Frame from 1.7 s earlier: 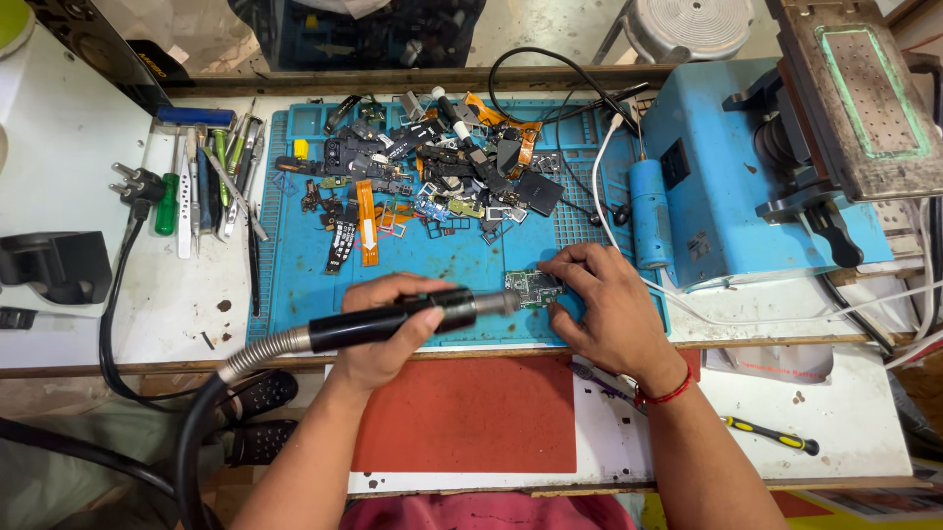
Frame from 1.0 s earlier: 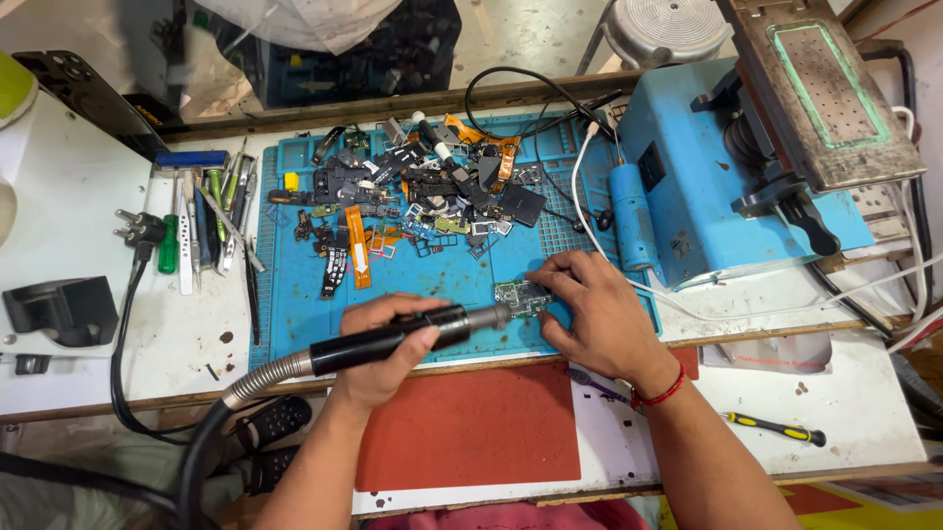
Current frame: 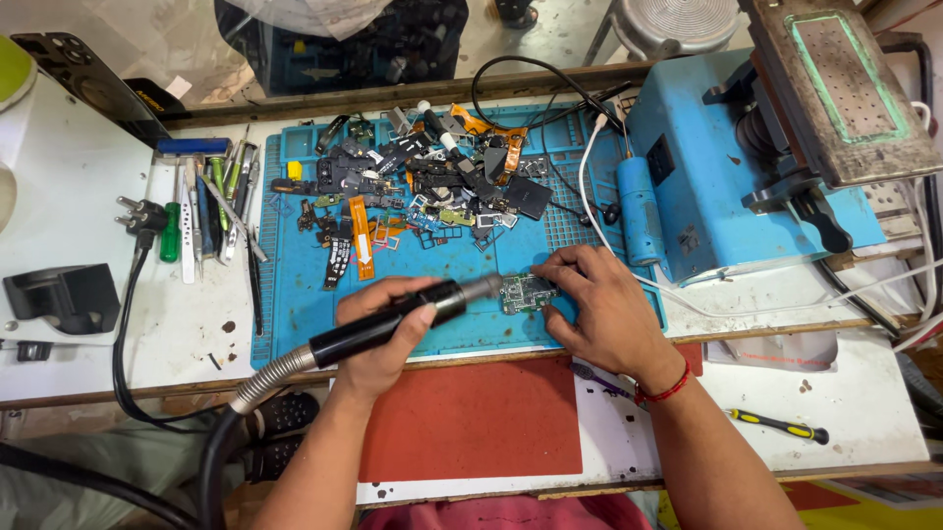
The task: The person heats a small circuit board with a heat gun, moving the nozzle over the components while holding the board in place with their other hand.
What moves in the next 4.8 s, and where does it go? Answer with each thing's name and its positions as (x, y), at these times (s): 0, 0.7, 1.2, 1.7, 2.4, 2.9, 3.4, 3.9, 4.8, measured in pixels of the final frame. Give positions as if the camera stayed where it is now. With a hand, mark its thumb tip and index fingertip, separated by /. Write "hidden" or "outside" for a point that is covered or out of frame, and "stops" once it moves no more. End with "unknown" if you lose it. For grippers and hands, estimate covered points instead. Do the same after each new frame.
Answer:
black heat gun with metal nozzle and hose: (398, 319) (398, 320) (396, 327) (382, 331) (358, 322) (373, 311) (384, 316) (387, 315) (394, 315)
left hand: (434, 315)/(436, 290) (432, 312)/(431, 292) (431, 321)/(433, 299) (420, 320)/(419, 297) (389, 293)/(409, 290) (418, 291)/(422, 285) (425, 298)/(427, 291) (425, 298)/(432, 288) (422, 290)/(432, 282)

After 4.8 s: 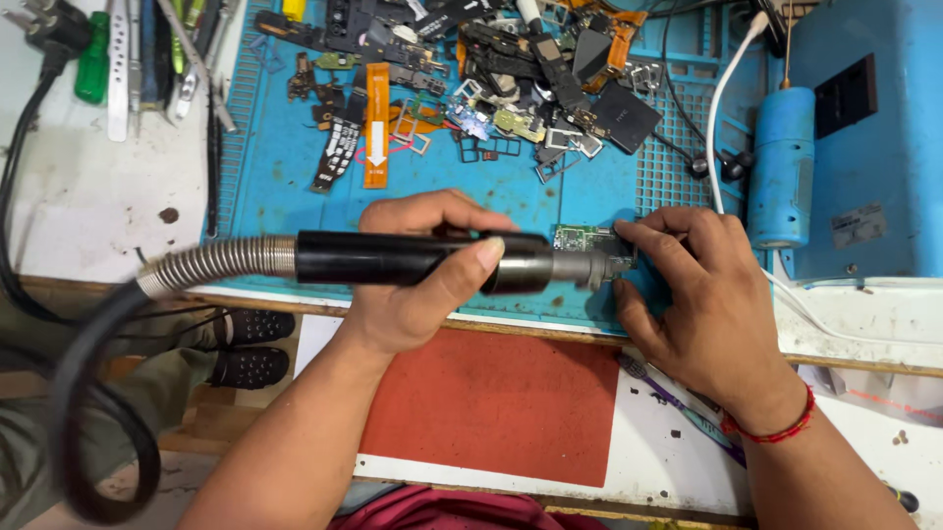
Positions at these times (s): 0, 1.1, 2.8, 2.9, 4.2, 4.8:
black heat gun with metal nozzle and hose: (439, 261) (440, 264) hidden (379, 245) (432, 275) (433, 264)
small green circuit board: (592, 250) (593, 254) (595, 251) (600, 248) (596, 267) (592, 272)
right hand: (626, 290)/(623, 226) (625, 293)/(621, 228) (639, 294)/(642, 252) (640, 290)/(643, 249) (627, 298)/(629, 250) (625, 298)/(625, 249)

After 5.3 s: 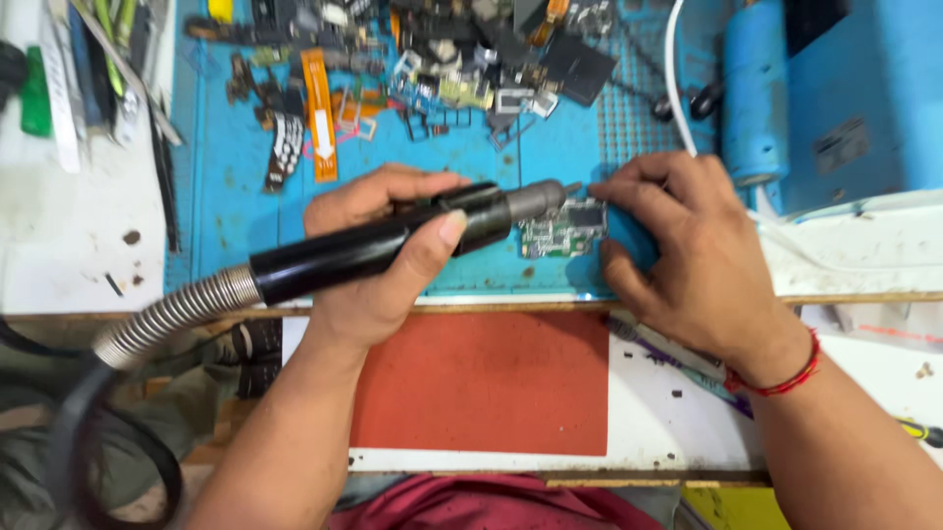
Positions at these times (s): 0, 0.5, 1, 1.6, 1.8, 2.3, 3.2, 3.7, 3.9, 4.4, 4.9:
black heat gun with metal nozzle and hose: (398, 241) (405, 258) (412, 280) (395, 259) (364, 242) (372, 239) (391, 259) (394, 267) (384, 262) (390, 265) (399, 252)
small green circuit board: (563, 228) (562, 234) (559, 232) (568, 226) (573, 221) (579, 217) (581, 216) (579, 226) (576, 225) (580, 230) (572, 234)
left hand: (458, 240)/(458, 208) (468, 253)/(465, 212) (474, 262)/(472, 222) (448, 242)/(447, 219) (421, 225)/(431, 211) (431, 223)/(438, 206) (436, 225)/(442, 207) (443, 242)/(450, 215) (442, 242)/(446, 220) (454, 241)/(453, 211) (464, 247)/(461, 217)
right hand: (612, 251)/(597, 192) (606, 253)/(602, 204) (612, 260)/(604, 208) (591, 263)/(596, 187) (582, 256)/(600, 190) (591, 254)/(597, 189) (593, 255)/(597, 189) (595, 264)/(592, 197) (596, 263)/(594, 193) (620, 244)/(607, 202) (616, 249)/(604, 204)

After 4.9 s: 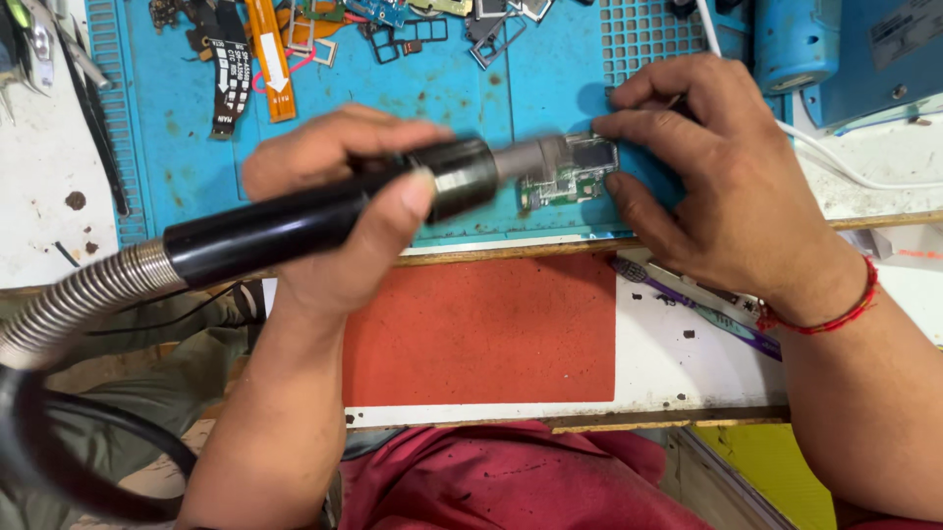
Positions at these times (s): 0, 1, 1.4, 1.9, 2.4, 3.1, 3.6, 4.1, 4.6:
black heat gun with metal nozzle and hose: (354, 206) (363, 208) (358, 227) (336, 211) (311, 186) (338, 224) (340, 219) (326, 205) (314, 202)
small green circuit board: (569, 169) (559, 172) (554, 170) (568, 151) (565, 153) (579, 143) (575, 140) (569, 153) (567, 154)
left hand: (433, 197)/(430, 156) (436, 204)/(439, 160) (429, 199)/(425, 157) (400, 180)/(404, 150) (385, 159)/(391, 138) (409, 185)/(407, 148) (401, 182)/(399, 146) (395, 172)/(396, 146) (390, 183)/(392, 158)
right hand: (622, 184)/(608, 129) (610, 188)/(606, 131) (609, 188)/(608, 131) (619, 177)/(621, 118) (613, 175)/(613, 115) (596, 187)/(616, 115) (596, 185)/(606, 107) (602, 193)/(593, 116) (599, 193)/(601, 107)

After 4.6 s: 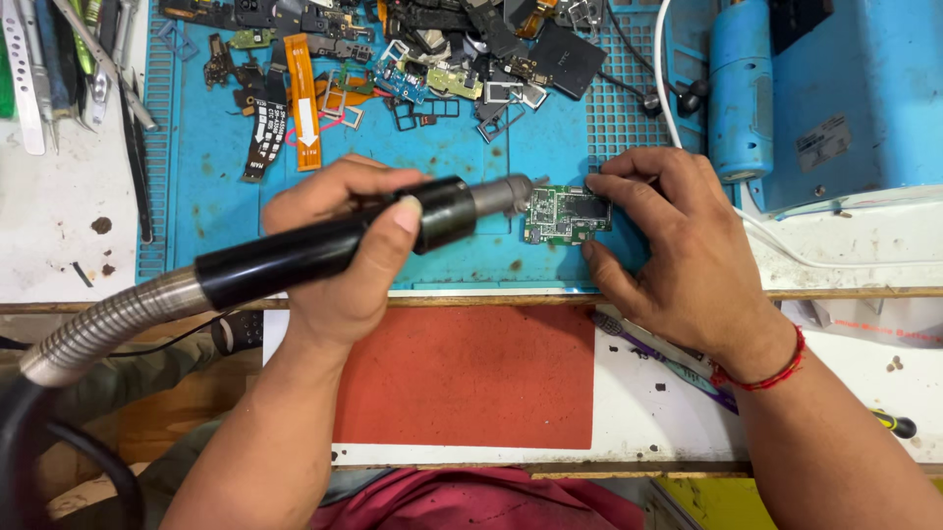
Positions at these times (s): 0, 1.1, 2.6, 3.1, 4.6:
left hand: (422, 228)/(422, 208) (412, 211)/(418, 194) (411, 209)/(414, 184) (417, 217)/(421, 197) (405, 210)/(412, 192)

